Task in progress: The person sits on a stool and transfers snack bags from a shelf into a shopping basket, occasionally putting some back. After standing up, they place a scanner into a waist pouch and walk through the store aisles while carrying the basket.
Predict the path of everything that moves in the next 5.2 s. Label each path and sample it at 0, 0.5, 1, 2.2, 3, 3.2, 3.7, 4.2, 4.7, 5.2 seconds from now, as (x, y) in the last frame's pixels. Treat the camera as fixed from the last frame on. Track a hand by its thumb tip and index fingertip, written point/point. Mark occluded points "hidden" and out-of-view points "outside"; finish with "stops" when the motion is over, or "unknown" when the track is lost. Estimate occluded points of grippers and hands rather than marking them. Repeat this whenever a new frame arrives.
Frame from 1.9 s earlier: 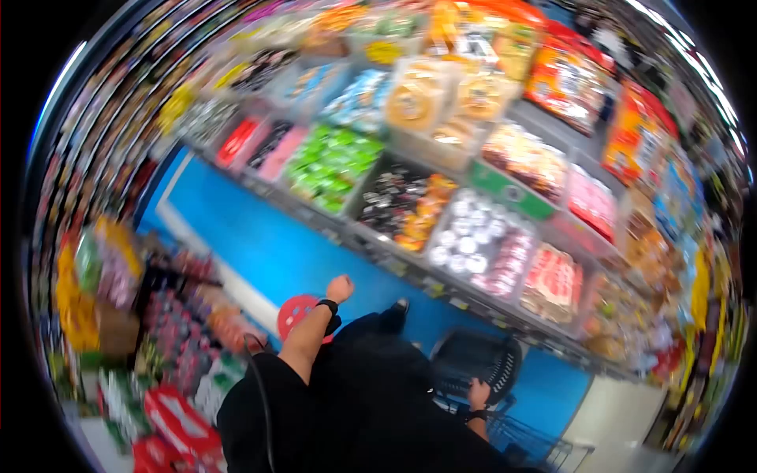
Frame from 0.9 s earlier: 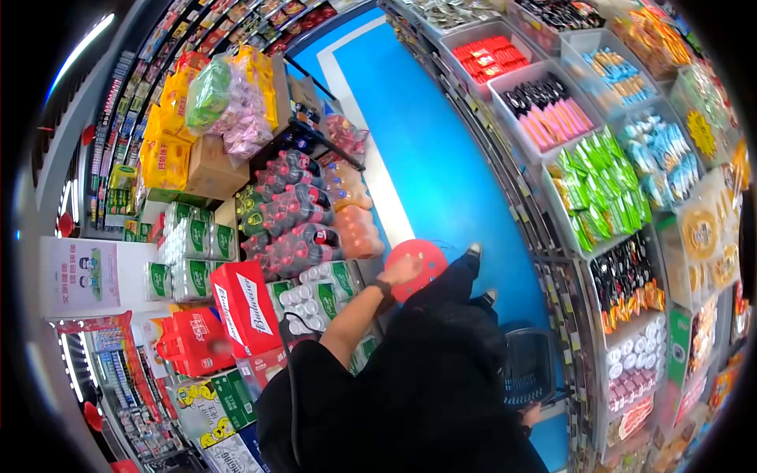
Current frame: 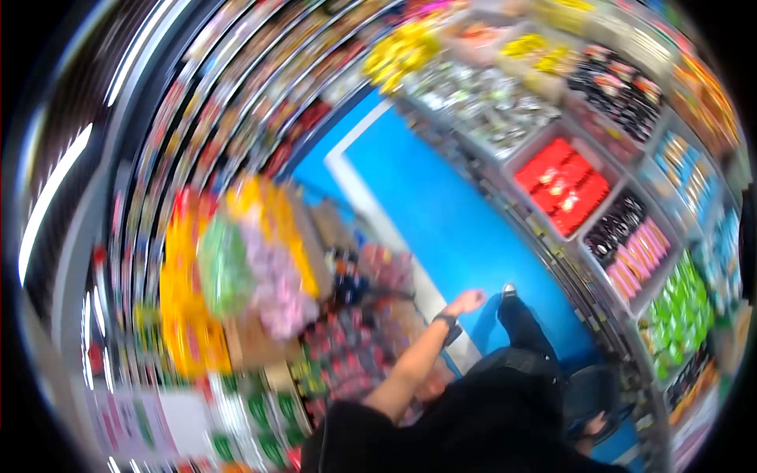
black plastic shopping basket: (591, 396) (576, 362) (541, 331) (436, 245) (404, 178) (392, 168) (386, 166) (370, 152) (336, 148) (331, 169)
left hand: (485, 295)/(483, 296) (407, 285)/(407, 290) (370, 216)/(370, 219) (319, 124)/(321, 127) (319, 94)/(319, 96) (329, 64)/(330, 66) (335, 60)/(336, 62) (365, 48)/(367, 49) (361, 62)/(364, 63) (345, 86)/(348, 87)
right hand: (605, 407)/(603, 408) (580, 356)/(577, 362) (527, 333)/(516, 335) (377, 179)/(379, 185) (334, 107)/(336, 114) (322, 99)/(323, 105) (320, 93)/(320, 97) (306, 89)/(305, 93) (282, 99)/(281, 101) (278, 125)/(280, 121)

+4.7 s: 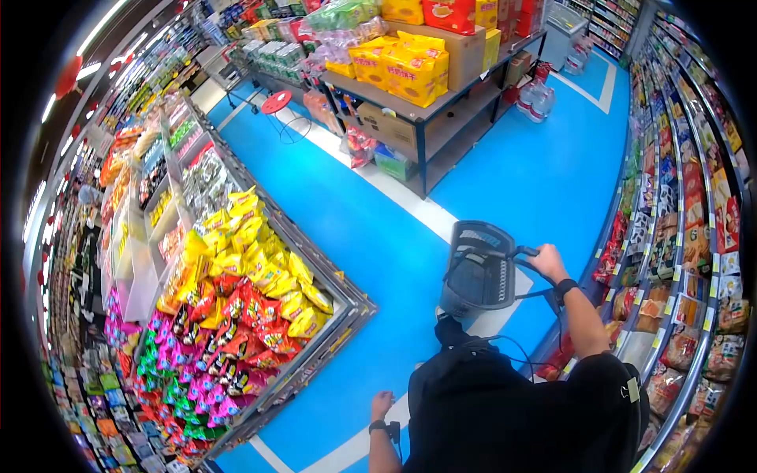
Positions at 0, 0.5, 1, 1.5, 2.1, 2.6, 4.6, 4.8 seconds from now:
black plastic shopping basket: (479, 270) (488, 247) (492, 248) (480, 254) (487, 252) stops
left hand: (390, 389)/(391, 390) (385, 298)/(385, 300) (344, 217)/(344, 219) (311, 185)/(312, 190) (321, 160)/(322, 162) (352, 156)/(355, 161) (321, 173)/(323, 178) (293, 176)/(294, 180)
right hand: (528, 253)/(538, 256) (528, 213)/(528, 220) (498, 149)/(495, 154) (438, 128)/(438, 136) (376, 140)/(376, 145) (362, 162)/(366, 162) (386, 191)/(383, 195) (371, 199)/(368, 207)

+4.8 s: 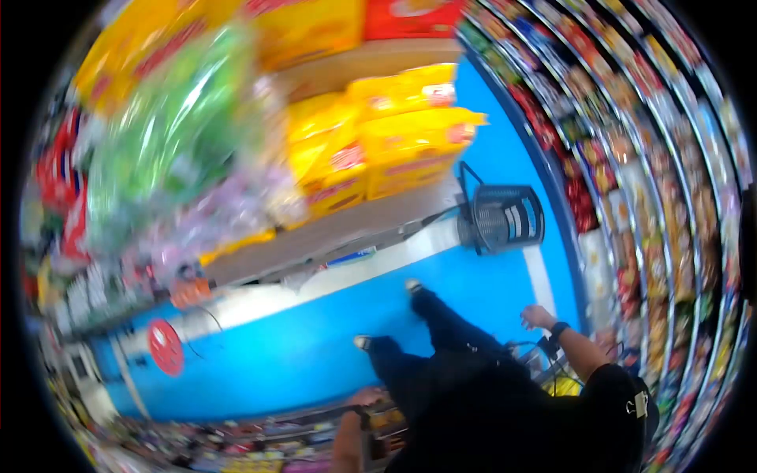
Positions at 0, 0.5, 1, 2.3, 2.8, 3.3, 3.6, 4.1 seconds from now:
black plastic shopping basket: (503, 219) (503, 219) (497, 225) (518, 213) (516, 202) (518, 181) (522, 178) (528, 180)
left hand: (380, 393)/(381, 392) (446, 272)/(441, 275) (515, 205)/(512, 206) (485, 151)/(465, 137) (480, 142)/(460, 132) (474, 132)/(452, 130) (456, 125)/(442, 133) (442, 85)/(436, 89)
right hand: (520, 310)/(521, 316) (489, 234)/(490, 223) (556, 218)/(556, 224) (573, 203)/(572, 203) (565, 187)/(561, 188) (564, 149)/(559, 153) (546, 135)/(549, 141) (535, 112)/(535, 114)

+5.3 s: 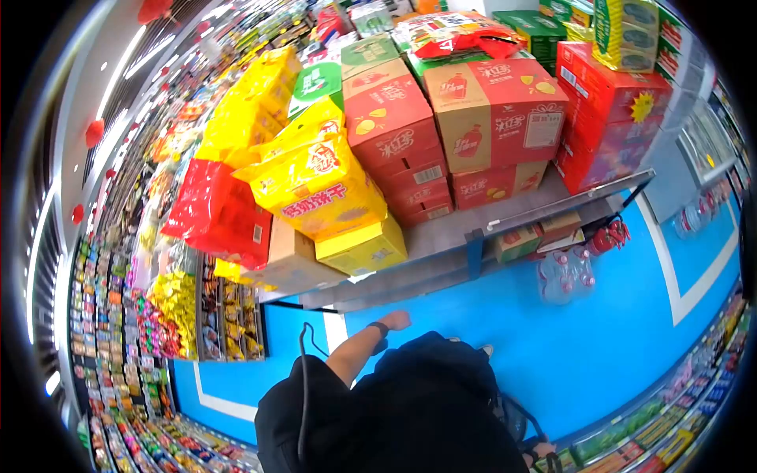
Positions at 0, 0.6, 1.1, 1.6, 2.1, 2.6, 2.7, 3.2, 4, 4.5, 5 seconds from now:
black plastic shopping basket: (511, 420) (554, 366) (529, 356) (499, 363) (491, 372) stops
small black handheld scanner: hidden hidden hidden hidden (367, 273) (362, 283) (364, 285) (376, 294) (408, 362) (443, 431) hidden
left hand: (410, 320)/(406, 321) (394, 346)/(392, 345) (367, 338)/(368, 338) (363, 331)/(363, 329) (367, 278)/(364, 269) (366, 286)/(363, 285) (368, 286)/(364, 286) (383, 293)/(379, 293) (409, 365)/(405, 363) (439, 432)/(448, 426) (443, 428)/(451, 422)
right hand: (558, 440)/(547, 432) (579, 379)/(572, 372) (539, 389)/(535, 388) (516, 412)/(510, 414) (506, 428)/(498, 428) (471, 412)/(463, 413) (470, 412)/(462, 411) (453, 419)/(444, 412) (420, 431)/(416, 428) (454, 441)/(450, 438) (419, 461)/(416, 460)

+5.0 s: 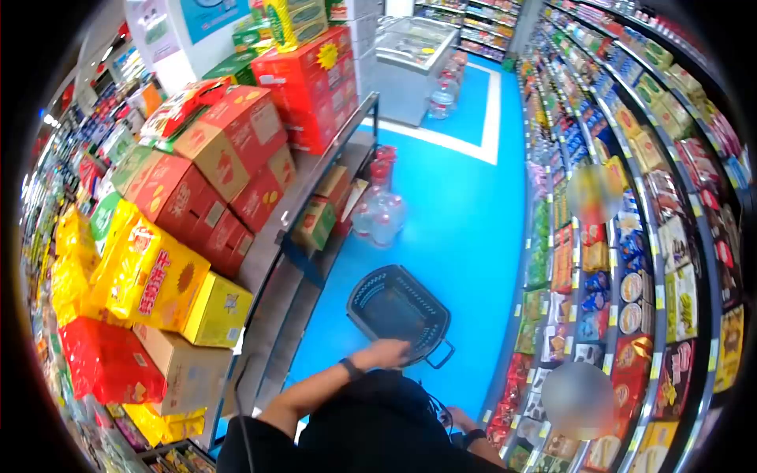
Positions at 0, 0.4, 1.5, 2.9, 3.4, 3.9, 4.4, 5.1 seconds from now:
left hand: (405, 357)/(404, 349) (349, 389)/(354, 390) (426, 398)/(434, 398) (357, 385)/(362, 380) (365, 416)/(379, 413) (369, 400)/(371, 388) (353, 397)/(355, 391) (345, 442)/(364, 427)
right hand: (442, 407)/(440, 410) (442, 399)/(433, 398) (435, 446)/(432, 434) (438, 438)/(445, 436) (436, 414)/(448, 418) (388, 421)/(386, 415) (379, 426)/(379, 421) (370, 444)/(364, 429)

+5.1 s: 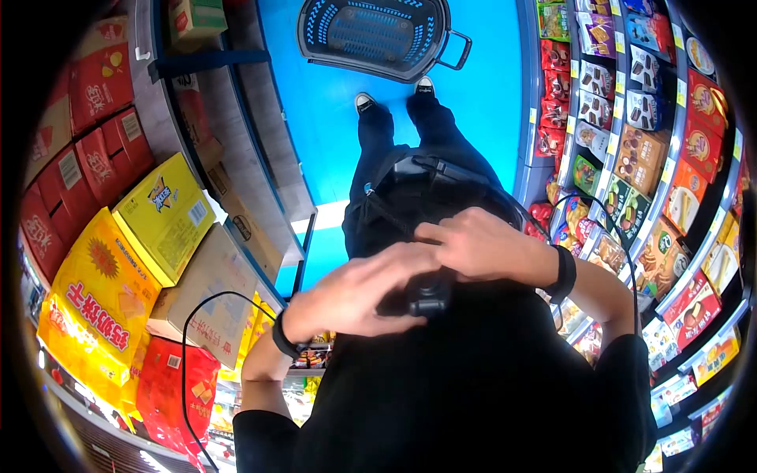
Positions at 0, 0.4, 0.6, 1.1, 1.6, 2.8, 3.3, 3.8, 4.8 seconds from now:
small black handheld scanner: (431, 294) (451, 284) (452, 278) (460, 273) hidden hidden hidden hidden hidden
left hand: (408, 304)/(427, 267) (383, 183)/(377, 177) (385, 183)/(377, 177) (375, 202)/(383, 187) (378, 198)/(378, 188) (373, 175)/(373, 168) (360, 201)/(355, 197) (389, 159)/(400, 146) (493, 174)/(492, 157)
right hand: (445, 262)/(423, 246) (459, 247)/(441, 238) (465, 246)/(449, 232) (468, 245)/(453, 225) (472, 204)/(455, 177) (390, 212)/(392, 194) (393, 217)/(388, 186) (412, 192)/(416, 145) (527, 185)/(527, 189)

